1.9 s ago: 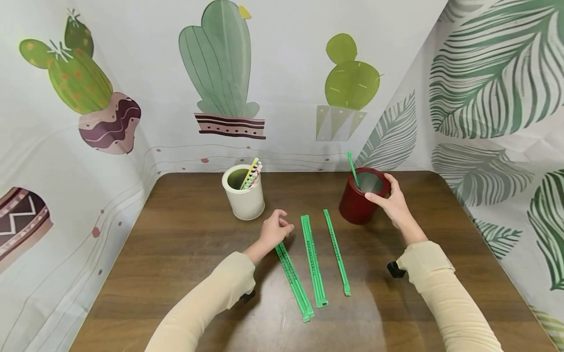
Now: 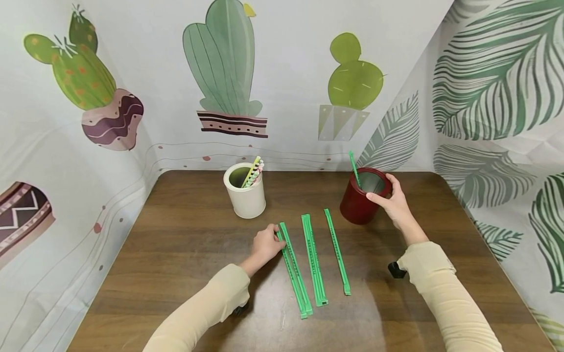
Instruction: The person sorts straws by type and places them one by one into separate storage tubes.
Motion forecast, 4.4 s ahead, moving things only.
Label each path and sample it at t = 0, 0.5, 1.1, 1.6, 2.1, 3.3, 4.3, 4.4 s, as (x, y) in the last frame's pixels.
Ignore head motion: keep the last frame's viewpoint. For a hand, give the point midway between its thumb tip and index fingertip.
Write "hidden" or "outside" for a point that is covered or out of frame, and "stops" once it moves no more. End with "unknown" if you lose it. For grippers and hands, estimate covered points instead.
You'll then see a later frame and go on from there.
green wrapped straw: (291, 272) (278, 272) (279, 269) (283, 254) (290, 235) (321, 175) (339, 157) (342, 160)
left hand: (283, 238) (282, 236) (282, 235) (282, 219) (287, 200) (309, 148) (326, 138) (329, 141)

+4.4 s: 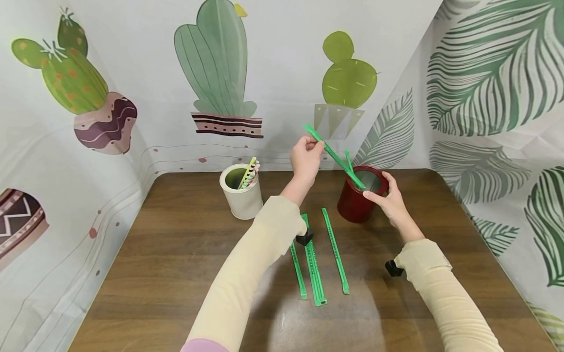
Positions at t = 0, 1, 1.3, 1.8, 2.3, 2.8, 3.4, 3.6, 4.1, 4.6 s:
green wrapped straw: (337, 159) (354, 180) stops
left hand: (324, 141) (348, 168) (350, 175) (341, 182) (327, 195) (310, 207) (296, 217) (293, 220) (291, 225) (289, 226)

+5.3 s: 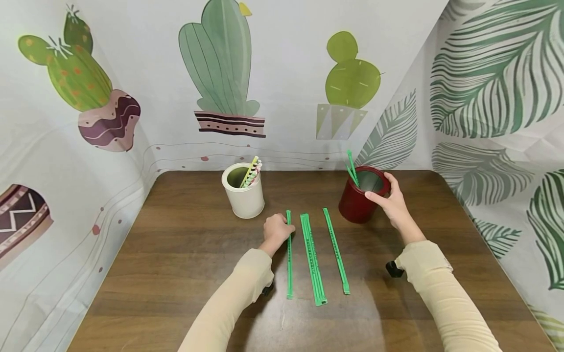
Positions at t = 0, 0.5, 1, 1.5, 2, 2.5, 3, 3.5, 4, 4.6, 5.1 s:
green wrapped straw: (290, 254) (290, 248) (298, 236) (307, 215) (317, 195) (326, 174) (333, 154) (334, 156) (343, 166) (354, 175) (355, 178)
left hand: (291, 227) (292, 220) (298, 206) (305, 185) (313, 163) (318, 144) (318, 132) (318, 139) (330, 151) (347, 164) (349, 174)

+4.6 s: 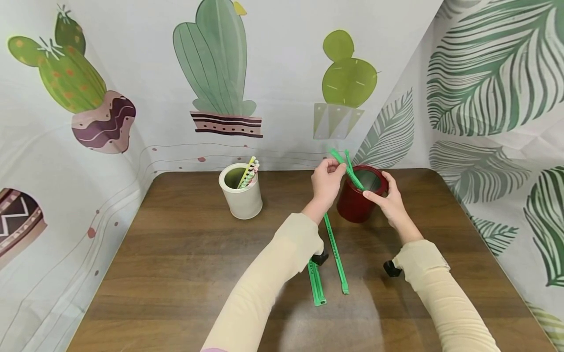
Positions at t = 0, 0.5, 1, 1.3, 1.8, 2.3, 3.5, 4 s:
green wrapped straw: (311, 270) (311, 270) (311, 270) (311, 270) (311, 270) (309, 260) stops
left hand: (344, 164) (346, 173) (326, 182) (318, 192) (306, 208) (305, 221) (305, 225) (306, 227)

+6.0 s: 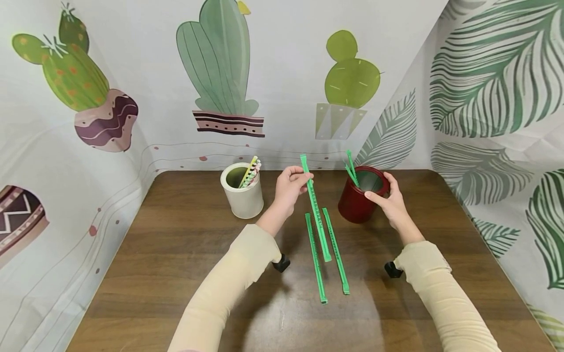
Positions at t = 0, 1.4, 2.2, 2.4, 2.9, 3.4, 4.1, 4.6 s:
green wrapped straw: (316, 208) (338, 164) (352, 176) (354, 177) (355, 178) (355, 178) hidden hidden
left hand: (308, 172) (323, 146) (345, 160) (348, 165) (350, 174) (332, 187) (318, 209) (316, 221)

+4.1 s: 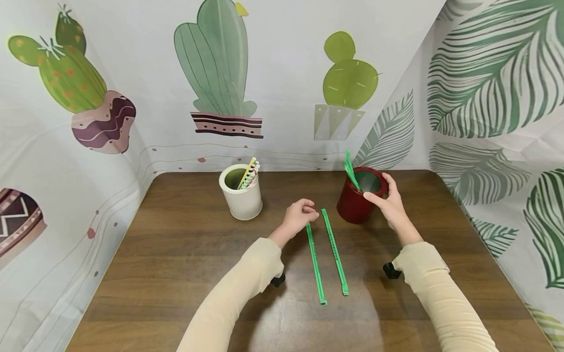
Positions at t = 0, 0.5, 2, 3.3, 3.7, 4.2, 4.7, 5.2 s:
green wrapped straw: (315, 260) (315, 260) (314, 259) (311, 243) (322, 210) (324, 179) (325, 162) (334, 164)
left hand: (317, 210) (315, 222) (311, 226) (304, 209) (301, 182) (296, 159) (298, 146) (313, 147)

